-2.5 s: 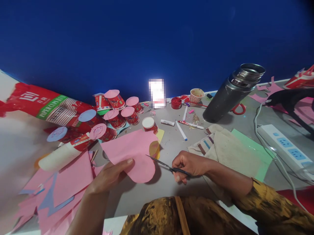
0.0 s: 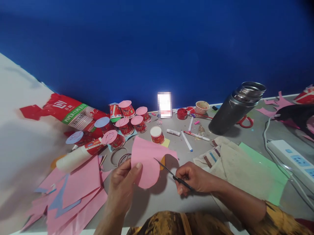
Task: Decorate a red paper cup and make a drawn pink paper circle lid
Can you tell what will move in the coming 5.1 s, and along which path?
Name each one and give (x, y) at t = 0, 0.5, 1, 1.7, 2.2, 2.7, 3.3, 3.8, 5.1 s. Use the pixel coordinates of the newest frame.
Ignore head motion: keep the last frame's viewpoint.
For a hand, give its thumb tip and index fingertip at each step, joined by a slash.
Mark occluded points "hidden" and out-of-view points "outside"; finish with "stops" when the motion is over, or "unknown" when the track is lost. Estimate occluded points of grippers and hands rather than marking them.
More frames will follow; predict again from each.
black-handled scissors: (174, 177) (175, 175) (176, 175) (176, 177) (176, 177) (175, 177) (178, 176) (179, 170) (178, 172)
pink paper circle: (147, 174) (151, 167) (151, 168) (150, 172) (150, 172) (151, 171) (151, 170) (155, 163) (149, 164)
pink paper sheet: (150, 149) (153, 147) (154, 146) (154, 146) (156, 145) (157, 145) (159, 144) (166, 139) (163, 143)
left hand: (141, 161)/(144, 157) (149, 155)/(149, 153) (149, 154)/(149, 153) (151, 158)/(151, 158) (152, 159)/(152, 158) (153, 157)/(153, 158) (155, 155)/(155, 156) (160, 148)/(160, 152) (158, 148)/(155, 158)
right hand: (173, 196)/(179, 191) (177, 193)/(182, 189) (177, 191)/(183, 189) (177, 194)/(183, 192) (177, 193)/(184, 192) (178, 194)/(183, 192) (178, 194)/(183, 190) (178, 187)/(184, 185) (181, 185)/(184, 191)

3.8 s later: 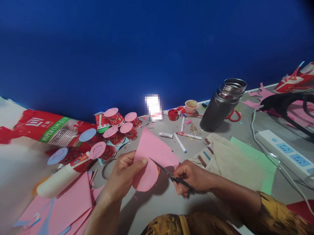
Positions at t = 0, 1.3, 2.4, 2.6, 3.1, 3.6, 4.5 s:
pink paper circle: (146, 176) (139, 178) (141, 180) (141, 180) (143, 172) (144, 174) (141, 181)
left hand: (149, 159)/(151, 161) (148, 159)/(146, 169) (146, 163)/(142, 171) (147, 162)/(145, 169) (147, 161)/(148, 161) (149, 161)/(148, 165) (150, 168)/(148, 171)
right hand: (172, 197)/(180, 192) (175, 194)/(181, 198) (173, 201)/(180, 198) (173, 200)/(181, 197) (169, 193)/(178, 192) (170, 196)/(177, 192) (171, 200)/(179, 195)

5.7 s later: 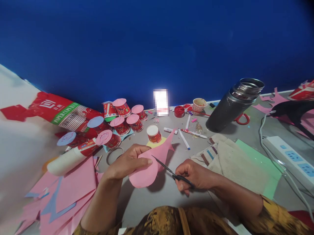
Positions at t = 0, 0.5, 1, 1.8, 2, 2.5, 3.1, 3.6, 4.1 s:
pink paper circle: (144, 172) (145, 172) (144, 173) (143, 174) (144, 175) (146, 167) (147, 166) (146, 167) (146, 171)
pink paper sheet: (162, 151) (163, 153) (163, 154) (163, 156) (163, 158) (164, 156) (166, 153) (168, 153) (170, 154)
left hand: (155, 163)/(152, 165) (153, 162)/(145, 164) (152, 163)/(144, 165) (152, 163)/(145, 169) (154, 166)/(144, 169) (153, 159)/(144, 163) (155, 155)/(148, 163) (155, 158)/(148, 163) (155, 162)/(150, 166)

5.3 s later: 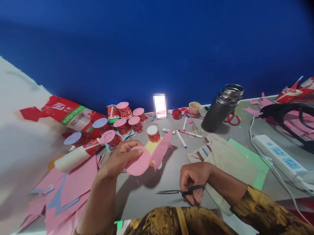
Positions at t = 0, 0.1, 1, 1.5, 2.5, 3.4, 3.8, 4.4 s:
black-handled scissors: (183, 192) (185, 180) (174, 173) (174, 174) (177, 156) (196, 141) (187, 141) (180, 155)
pink paper circle: (138, 161) (135, 164) (149, 179) (149, 179) (146, 175) (146, 183) (144, 231) (168, 204)
pink paper sheet: (161, 149) (161, 149) (161, 149) (161, 149) (168, 152) (163, 150) (171, 161) (169, 167)
left hand: (144, 150)/(140, 156) (140, 152)/(136, 157) (154, 167)/(152, 171) (154, 166)/(151, 172) (149, 161)/(146, 168) (147, 170)/(146, 175) (149, 213)/(150, 221) (167, 193)/(170, 196)
right hand: (202, 209)/(192, 202) (201, 195)/(192, 195) (179, 190)/(180, 187) (176, 191)/(179, 186) (175, 167)/(178, 168) (200, 143)/(188, 146) (185, 141)/(180, 147) (191, 158)/(172, 159)

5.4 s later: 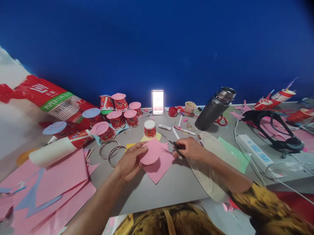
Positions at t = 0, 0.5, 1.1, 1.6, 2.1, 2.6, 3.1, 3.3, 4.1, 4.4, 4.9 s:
black-handled scissors: (174, 144) (197, 148) (196, 150) (195, 154) (196, 152) stops
pink paper circle: (150, 153) (152, 144) (151, 146) (151, 146) (153, 148) (156, 146) (158, 150) (158, 149) (159, 149) (158, 149) (158, 152)
left hand: (151, 148)/(151, 144) (147, 137)/(153, 136) (151, 140)/(152, 138) (151, 141)/(152, 137) (154, 146)/(154, 139) (158, 146)/(159, 143) (161, 148)/(160, 145) (161, 148)/(160, 146) (163, 148)/(159, 153) stops
right hand: (175, 155)/(184, 153) (197, 155)/(202, 155) (198, 155)/(202, 157) (199, 159)/(204, 157) (181, 151)/(174, 145) (159, 147)/(161, 150) (159, 150)/(161, 148) (158, 150)/(161, 151) (158, 151)/(162, 151) (156, 152)/(164, 153) (157, 150)/(164, 153)

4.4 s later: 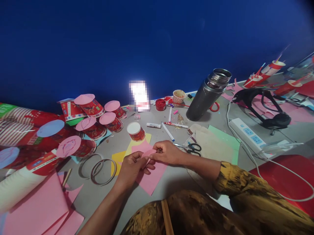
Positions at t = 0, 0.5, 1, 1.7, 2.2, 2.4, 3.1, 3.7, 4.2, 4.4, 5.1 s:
left hand: (153, 156)/(149, 160) (153, 157)/(150, 162) (153, 157)/(150, 162) (152, 166)/(152, 165) (155, 166)/(153, 166) (155, 167)/(152, 168) (152, 161)/(148, 164) (149, 153)/(148, 161) (148, 154)/(146, 160) (152, 159)/(147, 164) (139, 151)/(139, 146)
right hand: (148, 159)/(156, 157) (148, 158)/(157, 158) (150, 157)/(157, 159) (148, 158)/(157, 159) (156, 163)/(150, 158) (158, 163)/(151, 158) (159, 152)/(154, 147) (158, 150)/(154, 155) (158, 146)/(153, 147) (153, 150)/(156, 151) (158, 149)/(153, 153)

